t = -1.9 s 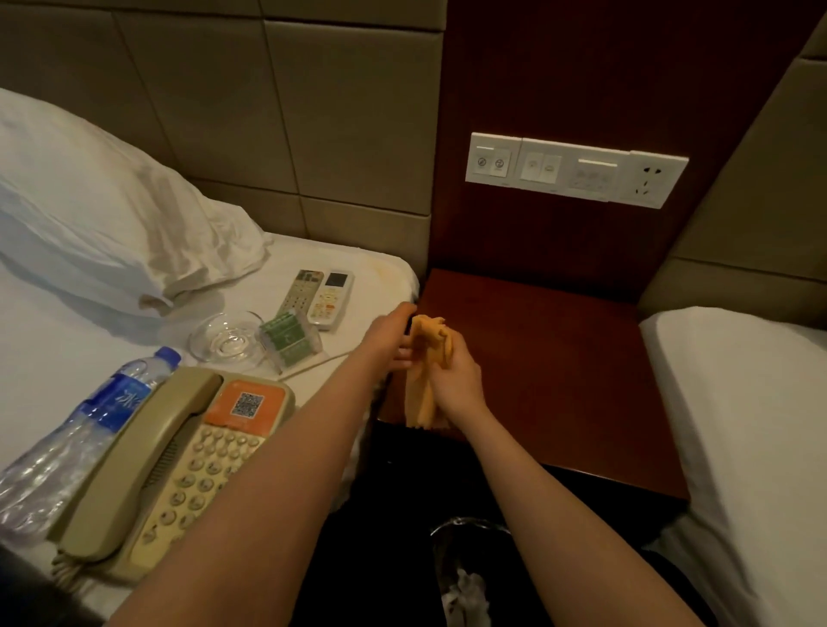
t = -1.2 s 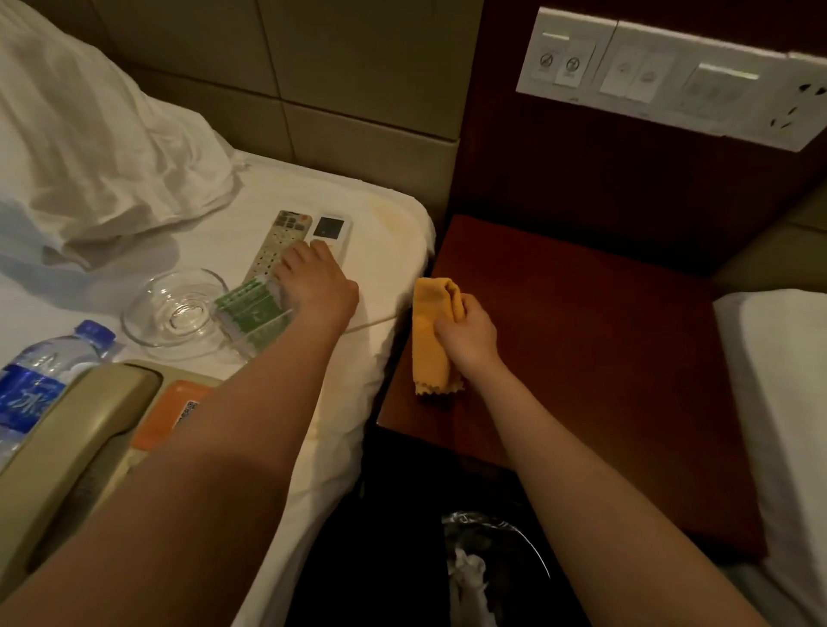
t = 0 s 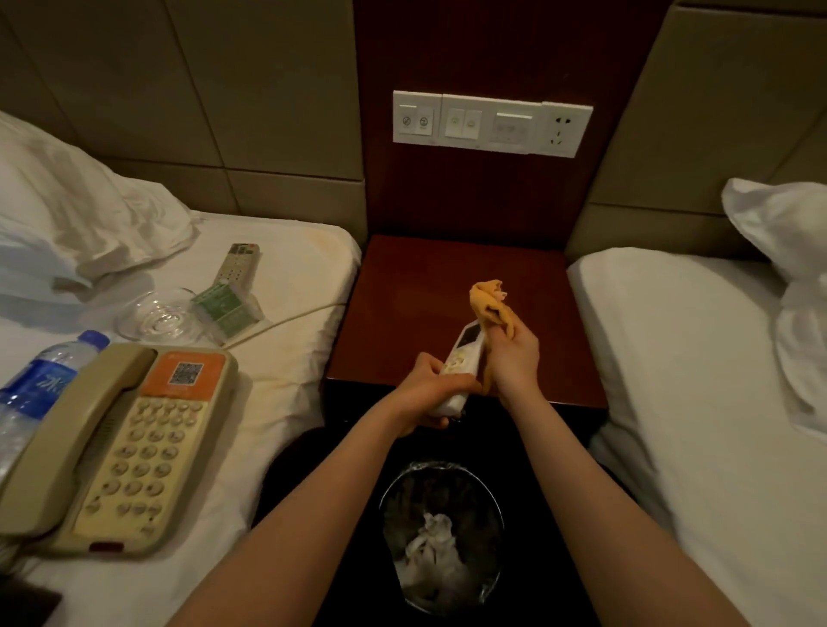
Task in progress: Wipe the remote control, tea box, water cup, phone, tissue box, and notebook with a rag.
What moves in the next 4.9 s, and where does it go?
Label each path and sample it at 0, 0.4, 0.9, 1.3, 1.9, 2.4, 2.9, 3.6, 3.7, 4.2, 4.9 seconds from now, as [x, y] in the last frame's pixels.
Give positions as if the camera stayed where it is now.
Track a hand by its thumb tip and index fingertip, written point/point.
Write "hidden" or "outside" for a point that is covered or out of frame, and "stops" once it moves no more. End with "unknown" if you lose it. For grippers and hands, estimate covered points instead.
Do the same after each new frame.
orange rag: [490, 305] [472, 392] [470, 415] [431, 454] [427, 468] [485, 415] [501, 416] [463, 504] [458, 512] [445, 535] [483, 482]
white remote with display: [461, 368] [461, 439] [469, 462] [410, 442] [432, 479] [462, 503] [470, 509] [438, 477] [438, 474] [423, 466] [417, 493]
left hand: [480, 383]/[450, 374] [494, 465]/[472, 441] [461, 410]/[498, 430] [413, 414]/[436, 429] [428, 454]/[451, 473] [458, 469]/[476, 506] [467, 477]/[483, 515] [442, 457]/[449, 472] [446, 458]/[450, 470] [452, 470]/[420, 467] [431, 459]/[424, 453]
right hand: [487, 318]/[484, 301] [476, 416]/[469, 394] [472, 429]/[464, 416] [440, 468]/[441, 434] [431, 485]/[435, 447] [492, 424]/[481, 408] [503, 423]/[494, 411] [457, 489]/[453, 475] [452, 497]/[443, 490] [415, 514]/[417, 485] [491, 470]/[491, 460]

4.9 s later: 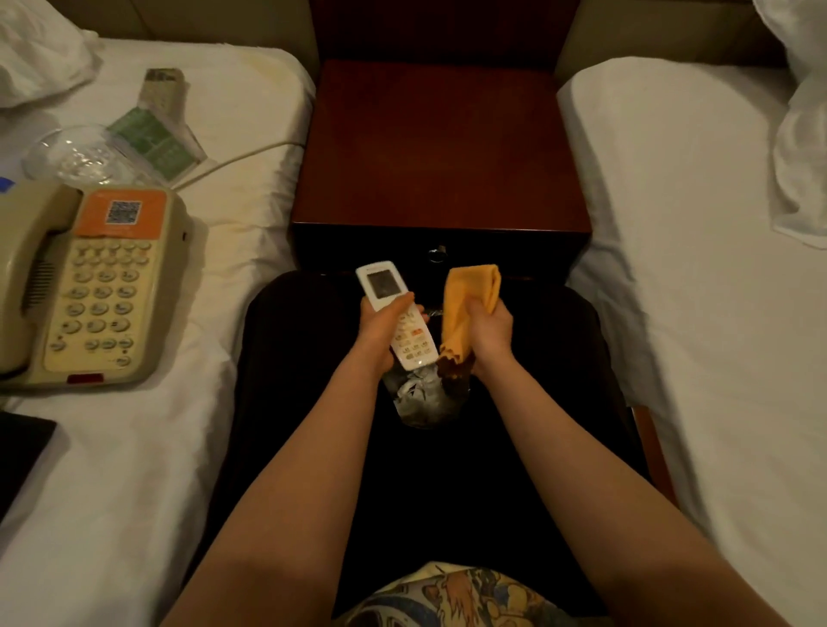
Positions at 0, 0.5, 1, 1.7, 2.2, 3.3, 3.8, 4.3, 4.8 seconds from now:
orange rag: [464, 310] [415, 305] [416, 307] [421, 337] [399, 277] [238, 143] [256, 159] [279, 144] [430, 228]
white remote with display: [398, 315] [418, 337] [419, 338] [390, 294] [344, 199] [209, 77] [212, 94] [214, 101] [214, 101]
grey TV remote: [160, 98] [160, 98] [160, 98] [160, 98] [160, 98] hidden [169, 88] [194, 15] [348, 175]
left hand: [411, 291]/[404, 290] [412, 302]/[435, 319] [410, 303]/[435, 320] [370, 264]/[394, 282] [312, 172]/[358, 186] [170, 72]/[161, 57] [174, 104]/[144, 78] [224, 35]/[171, 12] [389, 169]/[353, 181]
right hand: [471, 296]/[472, 290] [434, 322]/[415, 294] [430, 323]/[416, 302] [444, 326]/[449, 336] [371, 212]/[354, 234] [207, 103]/[231, 115] [228, 95]/[255, 126] [242, 78]/[263, 123] [416, 182]/[432, 210]

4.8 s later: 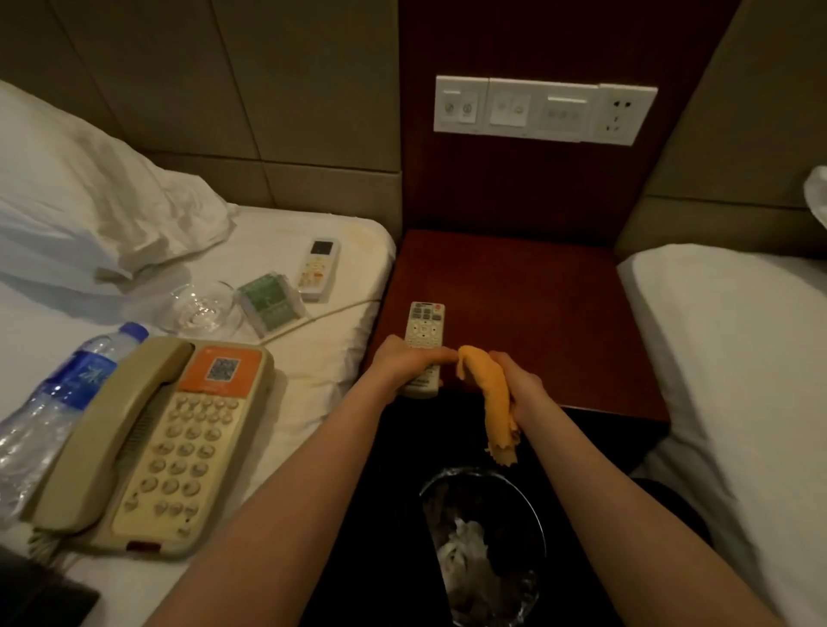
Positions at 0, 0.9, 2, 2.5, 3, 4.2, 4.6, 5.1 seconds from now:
orange rag: [494, 396] [505, 454] [520, 512] [522, 498] [512, 505] [481, 507] [510, 510] [545, 485]
grey TV remote: [423, 346] [479, 505] [469, 506] [486, 524] [483, 512] [431, 483] [477, 497] [501, 527]
left hand: [464, 349]/[425, 349] [466, 471]/[502, 498] [477, 475]/[471, 472] [516, 555]/[500, 496] [505, 500]/[480, 479] [437, 458]/[451, 464] [460, 485]/[484, 484] [509, 504]/[516, 546]
right hand: [484, 352]/[496, 375] [506, 461]/[501, 444] [520, 474]/[521, 492] [526, 477]/[518, 490] [506, 500]/[496, 502] [477, 526]/[468, 516] [503, 495]/[506, 469] [548, 470]/[544, 459]

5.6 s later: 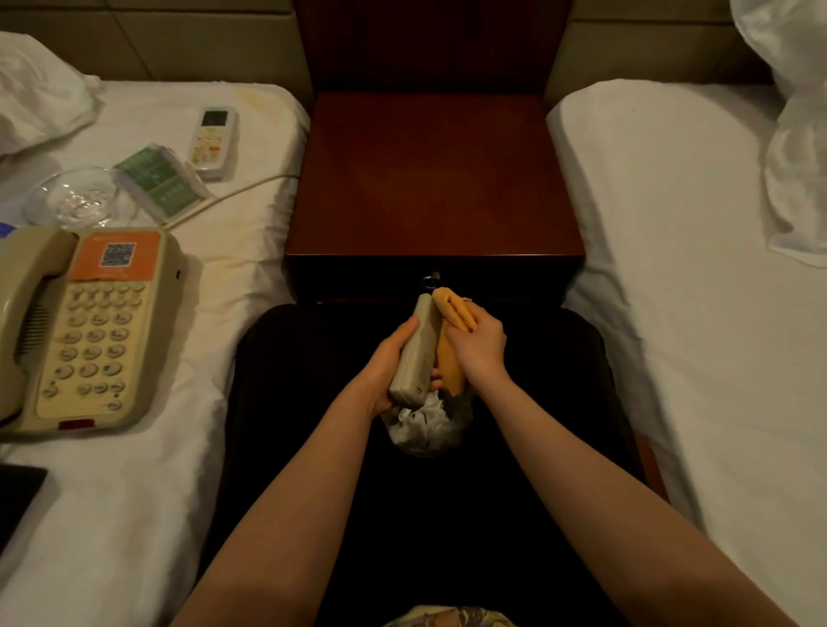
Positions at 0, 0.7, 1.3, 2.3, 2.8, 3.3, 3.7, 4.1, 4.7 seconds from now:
orange rag: [450, 330] [433, 350] [429, 364] [270, 155] [240, 160] [231, 165] [262, 160] [369, 214] [446, 319]
grey TV remote: [415, 350] [401, 343] [372, 309] [157, 77] [168, 124] [162, 135] stops
clear tea box with green packets: [163, 184] [163, 184] [163, 184] [163, 184] [163, 184] [158, 183] [161, 129] [330, 171] [422, 343]
left hand: [420, 318]/[439, 347] [389, 317]/[417, 330] [358, 281]/[376, 298] [184, 83]/[155, 75] [185, 135]/[155, 122] [195, 148]/[160, 166] [188, 157]/[158, 145] [360, 190]/[330, 174] [431, 369]/[416, 337]
right hand: [447, 322]/[452, 297] [426, 352]/[420, 338] [430, 359]/[441, 357] [263, 136]/[283, 135] [239, 147]/[245, 139] [233, 157]/[233, 144] [264, 142]/[264, 130] [357, 158]/[363, 177] [456, 313]/[441, 321]

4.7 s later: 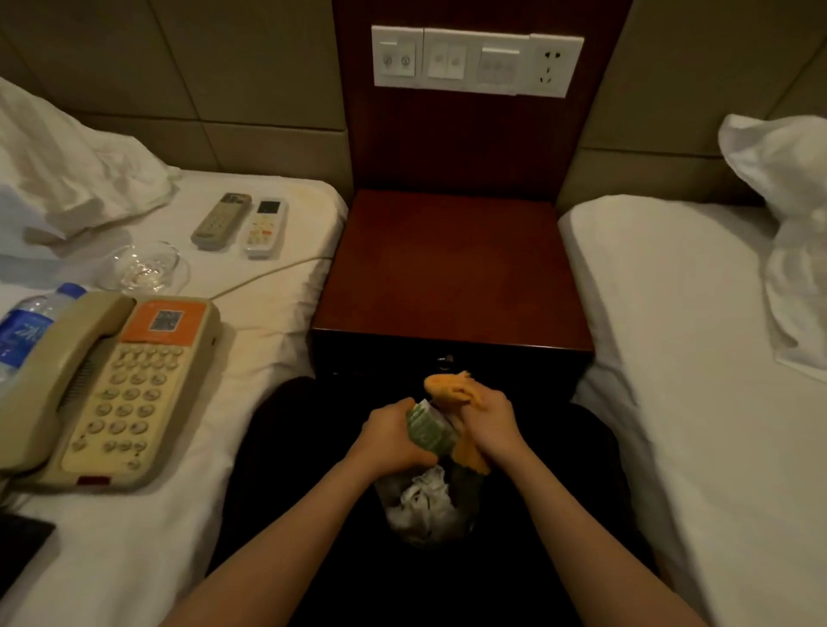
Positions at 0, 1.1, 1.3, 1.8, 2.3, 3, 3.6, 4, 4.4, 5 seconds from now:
orange rag: [456, 403] [439, 403] [442, 398] [446, 408] [444, 448] [447, 448] [466, 434] [480, 432] [473, 441] [469, 433]
clear tea box with green packets: [432, 427] [406, 415] [409, 414] [406, 409] [408, 409] [406, 412] [430, 405] [445, 414] [438, 445] [438, 437]
left hand: [439, 454]/[426, 419] [429, 420]/[405, 415] [427, 412]/[411, 411] [423, 401]/[412, 406] [421, 400]/[408, 404] [425, 404]/[390, 403] [388, 414]/[392, 383] [434, 445]/[426, 409] [434, 483]/[448, 410] [444, 471]/[437, 402]
right hand: [467, 398]/[451, 404] [449, 427]/[435, 392] [451, 425]/[435, 387] [448, 424]/[430, 427] [446, 425]/[438, 423] [443, 440]/[448, 425] [458, 408]/[459, 413] [466, 396]/[453, 404] [451, 412]/[438, 423] [444, 395]/[438, 406]

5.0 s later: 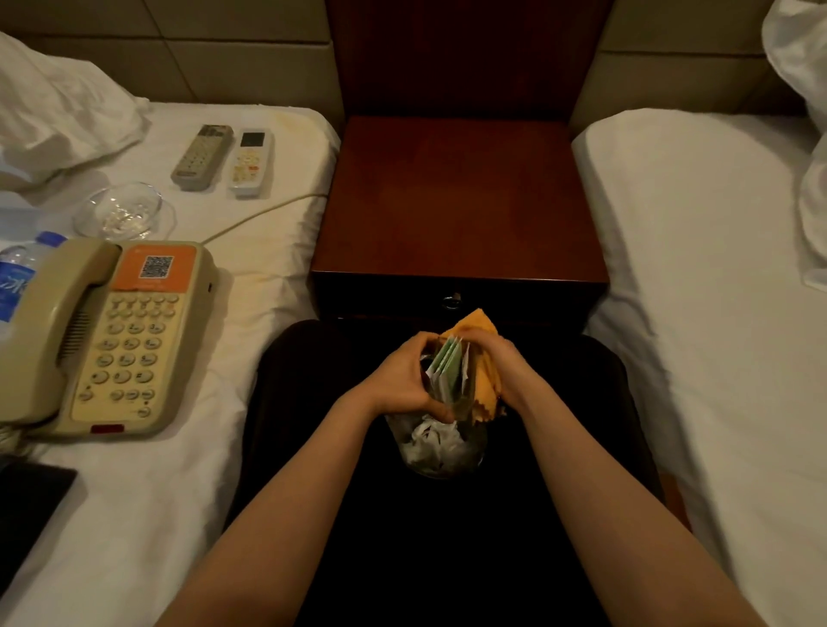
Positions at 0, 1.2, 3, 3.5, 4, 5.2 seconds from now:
orange rag: [479, 370] [470, 361] [240, 227] [259, 216] [352, 192] [488, 336]
clear tea box with green packets: [448, 375] [422, 328] [186, 196] stops
clear glass dish: [124, 213] [124, 213] [125, 210] [174, 169] [242, 111] [427, 346]
left hand: [456, 407]/[446, 341] [444, 354]/[394, 308] [107, 212]/[52, 212] unknown
right hand: [453, 334]/[447, 345] [462, 319]/[459, 337] [211, 185]/[244, 195] [234, 171]/[266, 185] [326, 129]/[360, 157] [481, 309]/[484, 312]

